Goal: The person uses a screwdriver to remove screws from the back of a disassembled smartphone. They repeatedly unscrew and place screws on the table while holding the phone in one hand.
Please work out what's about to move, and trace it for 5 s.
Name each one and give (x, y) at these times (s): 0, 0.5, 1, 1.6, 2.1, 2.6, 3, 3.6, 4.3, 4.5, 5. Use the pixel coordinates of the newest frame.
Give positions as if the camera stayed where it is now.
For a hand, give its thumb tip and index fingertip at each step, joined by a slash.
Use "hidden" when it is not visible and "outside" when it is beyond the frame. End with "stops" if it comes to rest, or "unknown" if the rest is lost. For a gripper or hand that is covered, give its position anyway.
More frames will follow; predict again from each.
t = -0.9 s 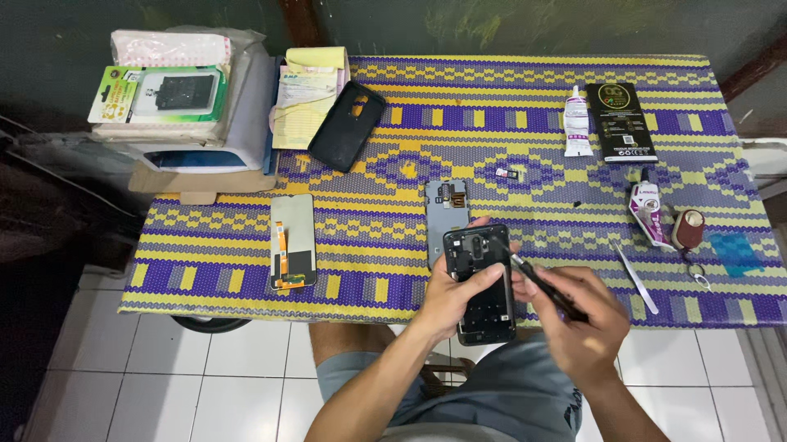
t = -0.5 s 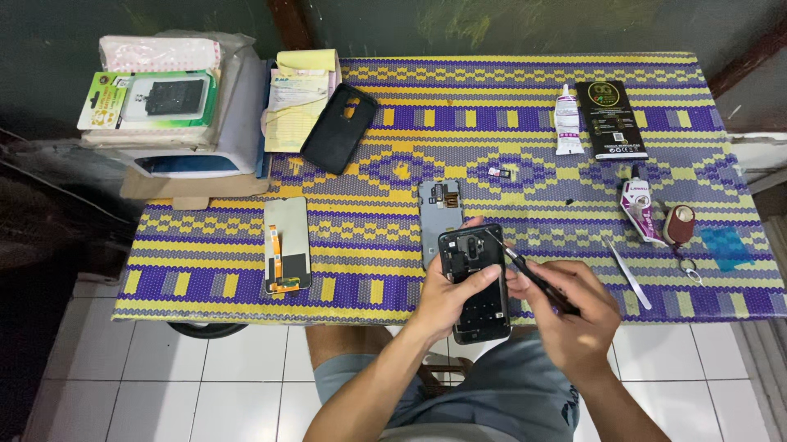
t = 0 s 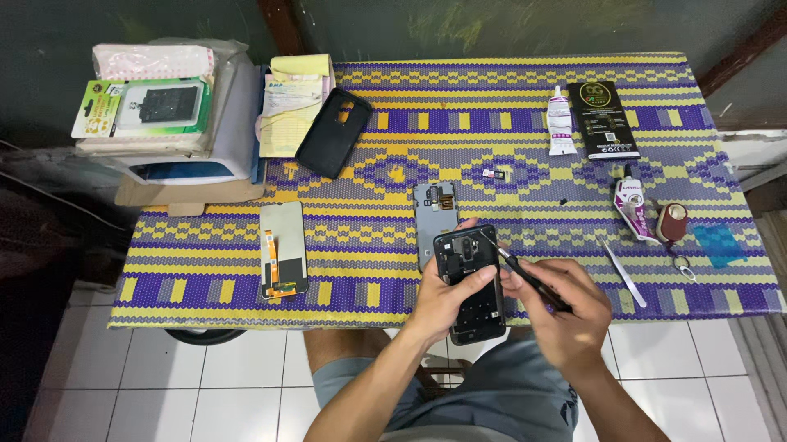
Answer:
black disassembled smartphone: (471, 284) (470, 282) (471, 283) (470, 280) (472, 271) (457, 267) (455, 261) (444, 263) (439, 261) stops
black screwdriver: (526, 275) (528, 277) (534, 278) (545, 275) (525, 218) (499, 209) (510, 201) (485, 206) stops
left hand: (491, 277)/(475, 228) (493, 278)/(477, 230) (494, 278)/(479, 232) (497, 278)/(482, 233) (500, 264)/(480, 214) (483, 261)/(461, 208) (478, 256)/(457, 202) (466, 263)/(446, 203) (460, 259)/(448, 202) (461, 258)/(448, 203) (455, 253)/(447, 204)
right hand: (515, 284)/(523, 268) (517, 284)/(525, 267) (521, 286)/(525, 270) (535, 279)/(532, 259) (525, 231)/(547, 246) (517, 207)/(522, 224) (509, 215)/(496, 192) (493, 216)/(493, 208) (494, 229)/(483, 207) (505, 221)/(494, 219) (508, 217)/(501, 222)

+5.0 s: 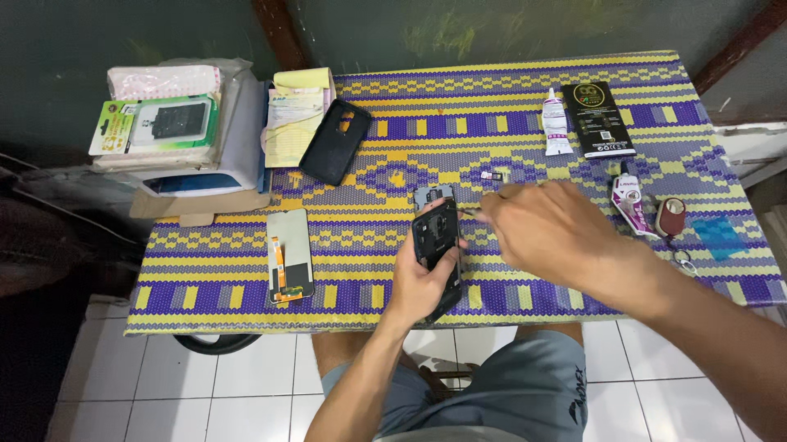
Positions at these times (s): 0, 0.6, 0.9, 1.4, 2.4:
black screwdriver: (473, 211) (481, 216) (483, 219) (505, 223) (514, 227)
right hand: (500, 218)/(495, 223) (498, 221)/(489, 224) (496, 228)/(494, 234) (488, 239)/(481, 201) (508, 230)/(507, 251)

